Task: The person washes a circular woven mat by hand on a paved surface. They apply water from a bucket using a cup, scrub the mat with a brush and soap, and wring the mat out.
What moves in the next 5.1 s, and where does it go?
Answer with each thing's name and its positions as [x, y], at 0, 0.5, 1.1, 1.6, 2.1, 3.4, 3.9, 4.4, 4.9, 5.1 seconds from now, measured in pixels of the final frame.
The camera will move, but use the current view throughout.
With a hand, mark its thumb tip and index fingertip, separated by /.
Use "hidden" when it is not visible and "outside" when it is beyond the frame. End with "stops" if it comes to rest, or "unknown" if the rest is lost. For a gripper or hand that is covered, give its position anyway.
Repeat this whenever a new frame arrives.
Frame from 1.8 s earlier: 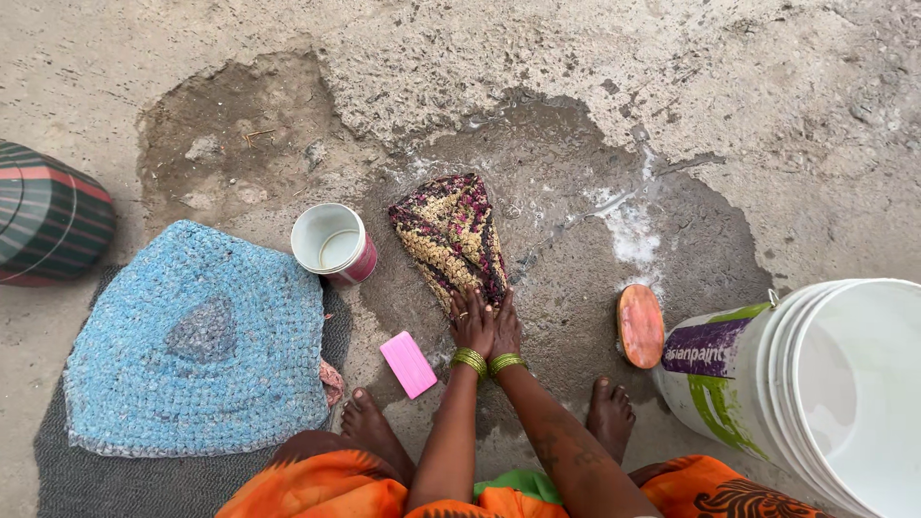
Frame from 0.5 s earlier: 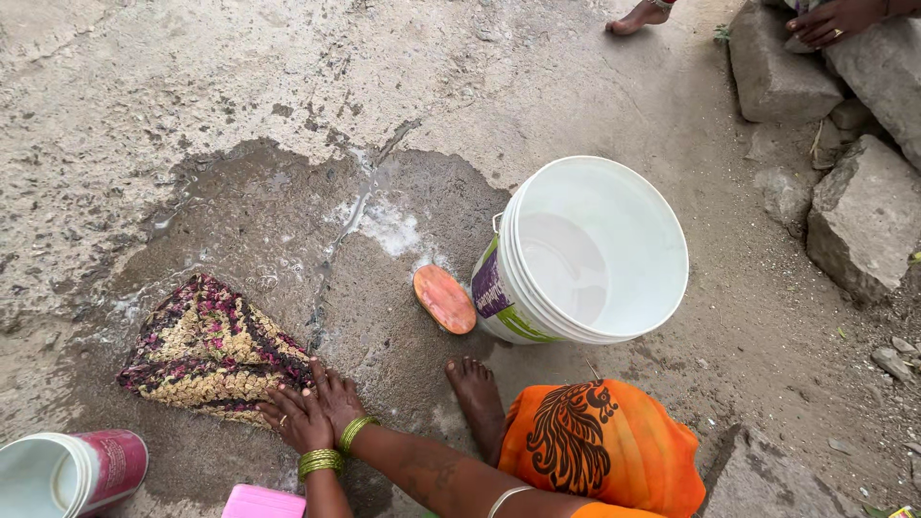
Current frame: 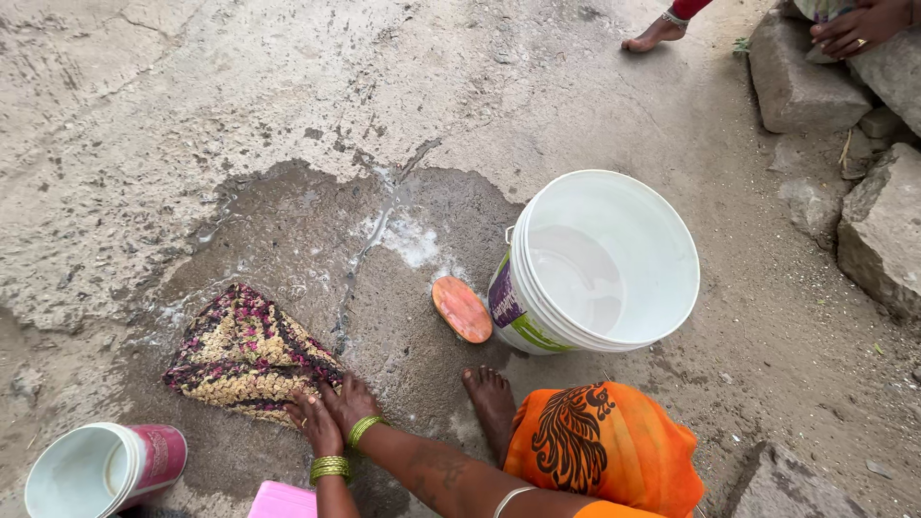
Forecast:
beige and maroon woven mat: [252, 357] [255, 360] [234, 309] [279, 370] [165, 301] [202, 470] [308, 437] [312, 429] [319, 420] [319, 410]
left hand: [313, 390]/[288, 381] [264, 427]/[256, 424] [276, 456]/[273, 458] [284, 446]/[290, 450] [300, 438]/[305, 442] [305, 440]/[220, 474] [331, 447]/[342, 452] [308, 465]/[329, 449] [364, 463]/[332, 479] [363, 454]/[332, 470]
right hand: [334, 428]/[324, 378] [292, 365]/[307, 332] [249, 379]/[251, 317] [328, 347]/[331, 347] [153, 319]/[159, 259] outside [354, 442]/[372, 402] [345, 415]/[359, 416] [335, 439]/[374, 382] [359, 440]/[388, 401]

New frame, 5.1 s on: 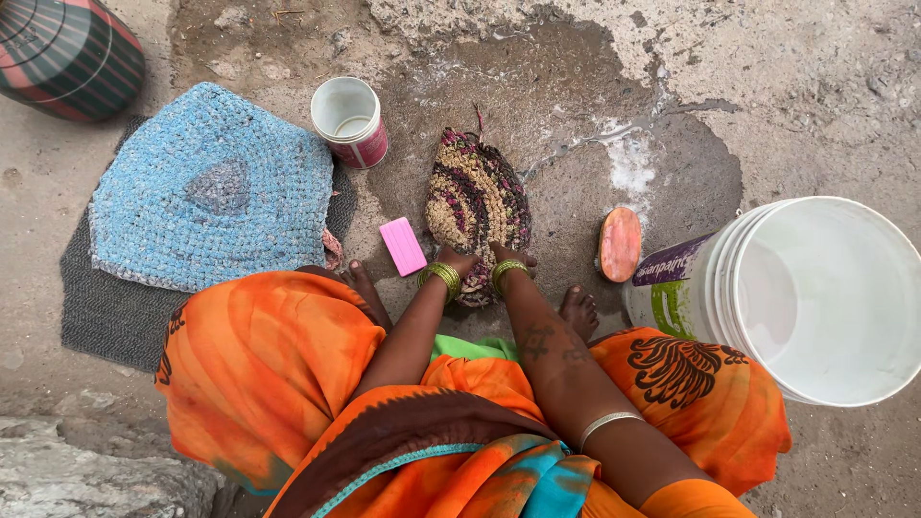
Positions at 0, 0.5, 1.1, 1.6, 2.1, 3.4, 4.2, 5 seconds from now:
beige and maroon woven mat: [478, 206] [472, 213] [455, 211] [458, 206] [545, 119] [560, 61] [468, 194] [470, 163]
left hand: [478, 259]/[448, 252] [468, 263]/[450, 257] [486, 269]/[466, 257] [462, 242]/[453, 256] [537, 153]/[521, 103] [522, 141]/[501, 91] [489, 208]/[489, 219] [760, 83]/[825, 141]
right hand: [485, 248]/[518, 248] [487, 236]/[501, 215] [457, 252]/[465, 264] [469, 245]/[465, 259] [536, 133]/[564, 114] [535, 97]/[586, 41] [489, 280]/[497, 244] [479, 248]/[508, 213]

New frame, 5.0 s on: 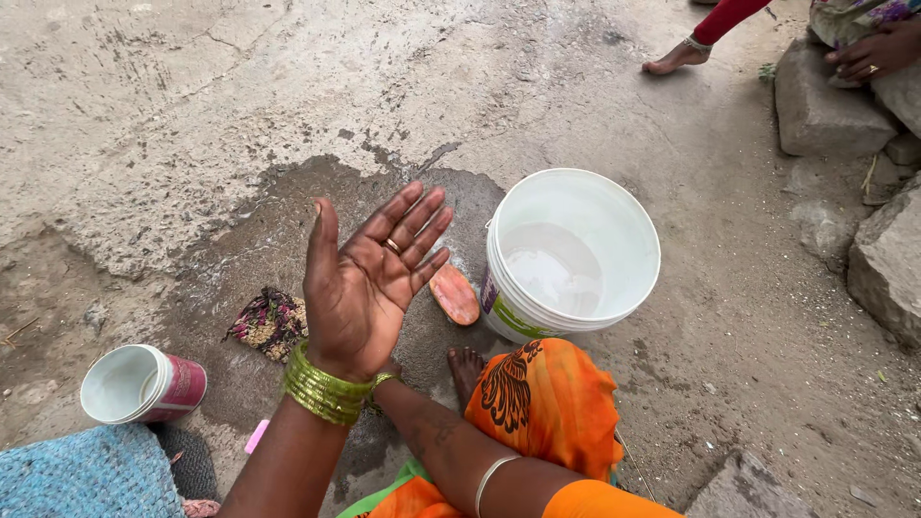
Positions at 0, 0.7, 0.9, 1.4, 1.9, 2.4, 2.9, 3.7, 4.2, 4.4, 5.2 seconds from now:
beige and maroon woven mat: [276, 325] [307, 339] [307, 338] [312, 343] [321, 266] [296, 330] [301, 303] [300, 373] [290, 322] [319, 259] [299, 362]
left hand: [311, 216]/[411, 199] [255, 382]/[289, 352] [276, 377]/[300, 355] [316, 375]/[330, 376] [291, 304]/[262, 279] [351, 359]/[350, 377] [332, 314]/[312, 308] [360, 403]/[370, 411] [325, 322]/[313, 323] [299, 265]/[278, 241] [371, 391]/[361, 391]
right hand: [341, 383]/[344, 336] [367, 417]/[361, 347] [368, 420]/[361, 346] [355, 374]/[364, 339] [310, 285]/[345, 239] [340, 373]/[336, 341] [342, 300]/[348, 299] [352, 415]/[342, 379] [332, 318]/[332, 320] [318, 248]/[321, 225] [359, 392]/[343, 371]

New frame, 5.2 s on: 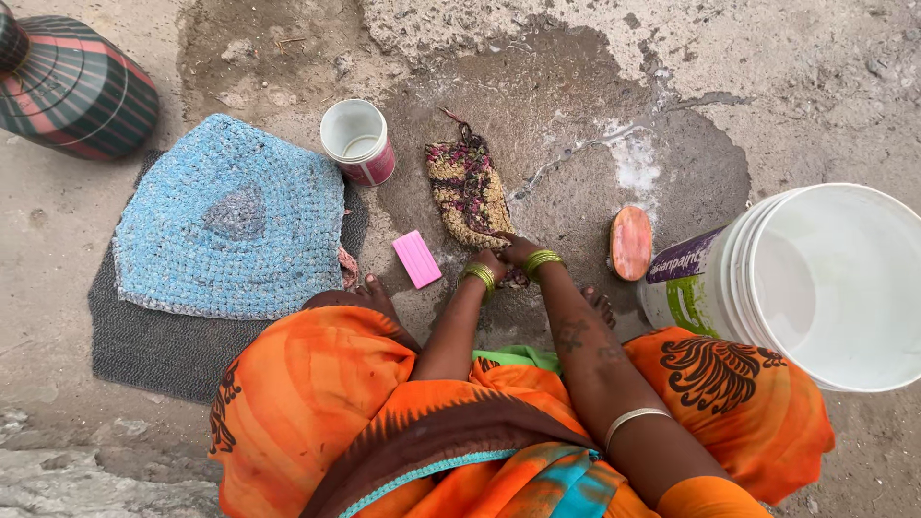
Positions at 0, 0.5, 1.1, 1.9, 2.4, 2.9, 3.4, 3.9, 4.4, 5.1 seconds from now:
beige and maroon woven mat: [469, 199] [566, 144] [469, 176] [476, 198] [479, 193] [632, 102] [511, 72] [469, 214] stops
left hand: [508, 262]/[498, 256] [557, 150]/[553, 128] [518, 246]/[508, 247] [491, 227]/[465, 246] [505, 228]/[498, 263] [638, 107]/[591, 86] [497, 181]/[500, 184] [497, 258]/[489, 277] [497, 251]/[489, 269] [494, 246]/[484, 265]
right hand: [500, 256]/[495, 230] [572, 142]/[568, 135] [497, 242]/[501, 211] [498, 266]/[509, 228] [502, 247]/[503, 250] [641, 111]/[639, 103] [504, 190]/[526, 134] [487, 280]/[504, 246] [496, 277]/[500, 245] [483, 257]/[517, 245]

